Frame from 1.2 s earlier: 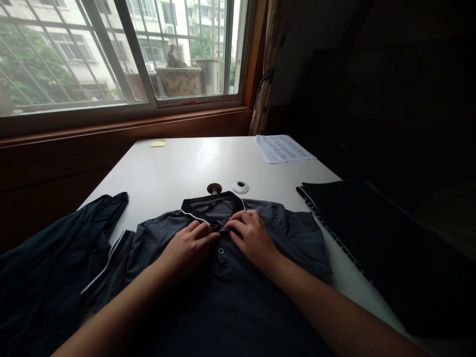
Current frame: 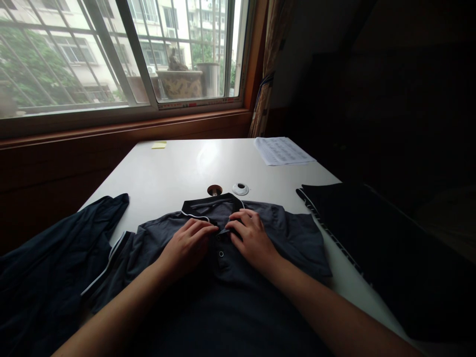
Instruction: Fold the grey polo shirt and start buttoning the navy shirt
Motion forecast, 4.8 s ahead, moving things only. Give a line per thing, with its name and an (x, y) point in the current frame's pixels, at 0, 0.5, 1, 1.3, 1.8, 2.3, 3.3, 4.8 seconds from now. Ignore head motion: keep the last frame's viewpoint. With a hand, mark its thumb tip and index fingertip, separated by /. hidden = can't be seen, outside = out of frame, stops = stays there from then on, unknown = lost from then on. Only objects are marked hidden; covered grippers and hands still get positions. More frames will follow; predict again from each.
left hand: (205, 239)/(219, 230) (208, 237)/(217, 229) (211, 235)/(215, 233) (212, 235)/(216, 232) (211, 235)/(213, 233) (211, 238)/(216, 235) stops
right hand: (232, 233)/(226, 229) (232, 232)/(226, 229) (229, 232)/(220, 231) (230, 232)/(219, 232) (226, 234)/(218, 235) (226, 235)/(219, 236) (228, 233)/(221, 235) (224, 238)/(221, 237)

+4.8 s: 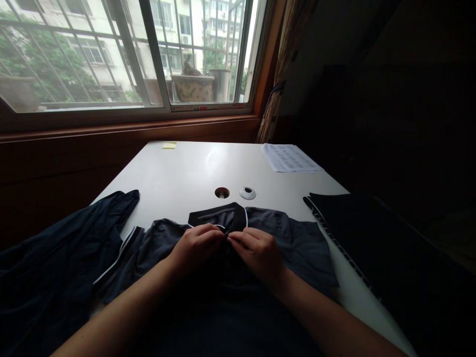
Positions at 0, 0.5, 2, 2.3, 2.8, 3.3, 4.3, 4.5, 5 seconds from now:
left hand: (221, 239)/(224, 239) (220, 237)/(223, 240) (220, 238)/(213, 237) (219, 237)/(213, 236) (221, 241)/(218, 237) (218, 242)/(222, 235) stops

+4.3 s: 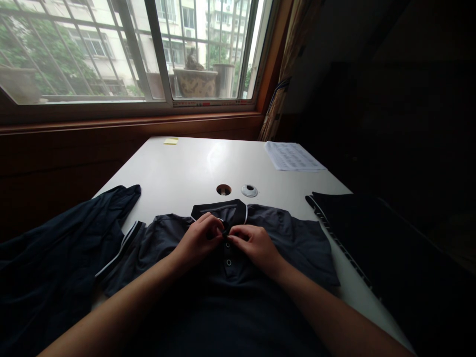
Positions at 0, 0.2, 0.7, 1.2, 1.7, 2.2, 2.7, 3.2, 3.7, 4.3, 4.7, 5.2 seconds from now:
left hand: (223, 236)/(223, 233) (222, 236)/(223, 232) (219, 235)/(222, 230) (216, 229)/(220, 227) stops
right hand: (230, 237)/(228, 239) (230, 237)/(229, 239) (231, 237)/(229, 239) (236, 233)/(232, 231) (233, 238)/(223, 230) (234, 241)/(222, 232) (236, 240)/(226, 236) (235, 240)/(225, 235) (234, 246)/(224, 241) stops

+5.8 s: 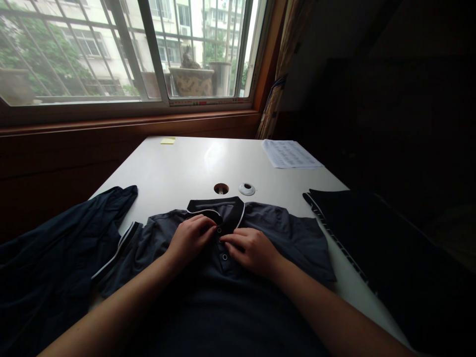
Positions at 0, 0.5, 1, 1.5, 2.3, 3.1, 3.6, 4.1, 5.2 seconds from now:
left hand: (215, 228)/(216, 229) (215, 230)/(216, 231) (214, 229)/(215, 231) (214, 229)/(215, 231) (215, 229)/(215, 231) (215, 230)/(215, 232) (214, 229)/(214, 231) (195, 212)/(198, 205) (212, 227)/(217, 216)
right hand: (228, 245)/(221, 241) (229, 242)/(220, 234) (229, 241)/(220, 232) (231, 241)/(219, 233) (231, 244)/(220, 236) (231, 243)/(219, 235) (230, 242)/(220, 230) (234, 236)/(224, 228) (232, 237)/(223, 220)

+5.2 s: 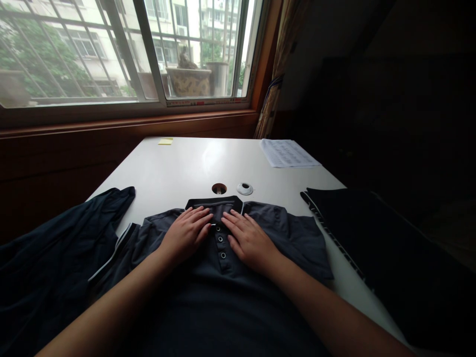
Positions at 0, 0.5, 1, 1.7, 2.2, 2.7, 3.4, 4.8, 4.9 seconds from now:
left hand: (210, 227)/(215, 216) (215, 239)/(218, 215) (215, 239)/(224, 224) (212, 235)/(221, 228) (212, 234)/(217, 233) (212, 234)/(222, 222) (215, 240)/(226, 222) (202, 225)/(205, 212) (202, 224)/(205, 209)
right hand: (231, 237)/(221, 220) (226, 240)/(228, 214) (230, 234)/(234, 210) (231, 237)/(221, 222) (230, 239)/(218, 224) (232, 235)/(223, 229) (235, 227)/(235, 207) (248, 215)/(246, 203) (248, 214)/(246, 201)

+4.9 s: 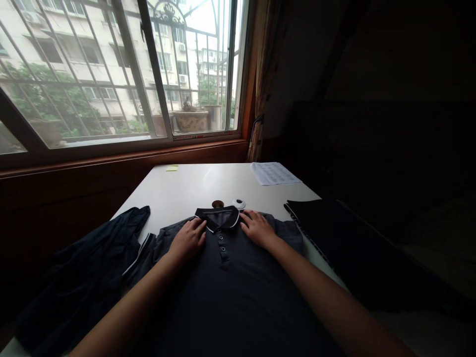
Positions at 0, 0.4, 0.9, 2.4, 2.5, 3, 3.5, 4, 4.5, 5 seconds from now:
grey polo shirt: (226, 282) (225, 271) (223, 259) stops
left hand: (206, 233)/(208, 221) (205, 222)/(207, 211) (205, 212)/(208, 202) (207, 199)/(205, 196) (207, 197)/(205, 194) (202, 198)/(203, 196) (241, 206)/(246, 202) (247, 213)/(247, 203) (244, 212)/(246, 204) (242, 212)/(242, 202)
right hand: (242, 224)/(240, 214) (240, 216)/(240, 207) (239, 206)/(240, 198) (253, 211)/(252, 209) (253, 206)/(253, 206) (259, 199)/(262, 200) (271, 209)/(272, 205) (286, 202)/(290, 204) (260, 205)/(257, 200) (258, 213)/(260, 204)

